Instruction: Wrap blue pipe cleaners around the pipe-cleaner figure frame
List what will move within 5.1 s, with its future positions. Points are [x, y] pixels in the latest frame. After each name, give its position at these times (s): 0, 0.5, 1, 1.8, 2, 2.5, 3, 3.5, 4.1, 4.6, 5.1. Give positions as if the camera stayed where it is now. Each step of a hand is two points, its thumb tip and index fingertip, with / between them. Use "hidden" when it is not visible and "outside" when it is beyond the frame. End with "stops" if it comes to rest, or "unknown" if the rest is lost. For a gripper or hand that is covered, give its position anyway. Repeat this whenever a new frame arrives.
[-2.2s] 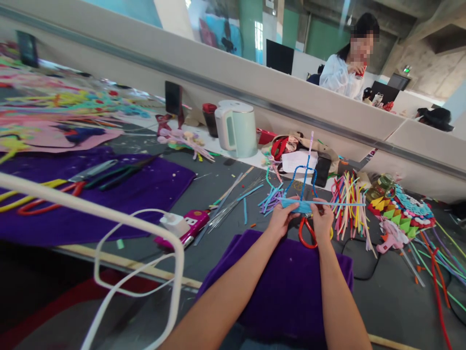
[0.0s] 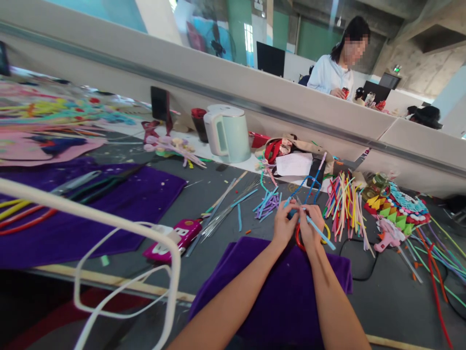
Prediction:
blue pipe-cleaner figure frame: [300, 197] [300, 199] [295, 203] [289, 203] [289, 201] [291, 202] [289, 198] [287, 195] [288, 197] [289, 199] [296, 199]
light blue pipe cleaner: [318, 230] [312, 238] [299, 223] [245, 200] [247, 199] [243, 208] [247, 206] [243, 215] [249, 222] [243, 225] [258, 227]
red pipe cleaner: hidden hidden hidden [338, 172] [338, 172] [317, 187] [350, 191] hidden hidden hidden hidden
left hand: [299, 212]/[299, 207] [300, 212]/[302, 208] [298, 214]/[301, 213] [283, 204]/[279, 209] [281, 203]/[277, 207] [284, 203]/[276, 200] [281, 202]/[277, 200] [284, 203]/[280, 200] [288, 206]/[286, 200] [286, 206]/[283, 201] [297, 213]/[292, 204]
right hand: [304, 210]/[300, 208] [302, 212]/[298, 209] [301, 218]/[295, 210] [287, 220]/[279, 222] [287, 219]/[280, 221] [318, 207]/[325, 195] [347, 207]/[367, 200] [312, 211]/[311, 207] [302, 210]/[300, 213] [313, 207]/[310, 206] [304, 210]/[303, 202]

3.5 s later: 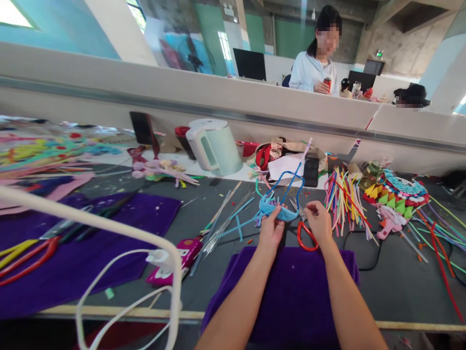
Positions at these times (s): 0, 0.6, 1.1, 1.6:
light blue pipe cleaner: [241, 226] [247, 231] [242, 235] [257, 235]
left hand: [281, 207]/[276, 205] [285, 208]/[282, 203] [284, 209]/[279, 205] [295, 214]/[289, 206]
right hand: [309, 210]/[308, 207] [299, 210]/[298, 214] [309, 206]/[307, 205] [300, 211]/[299, 203]

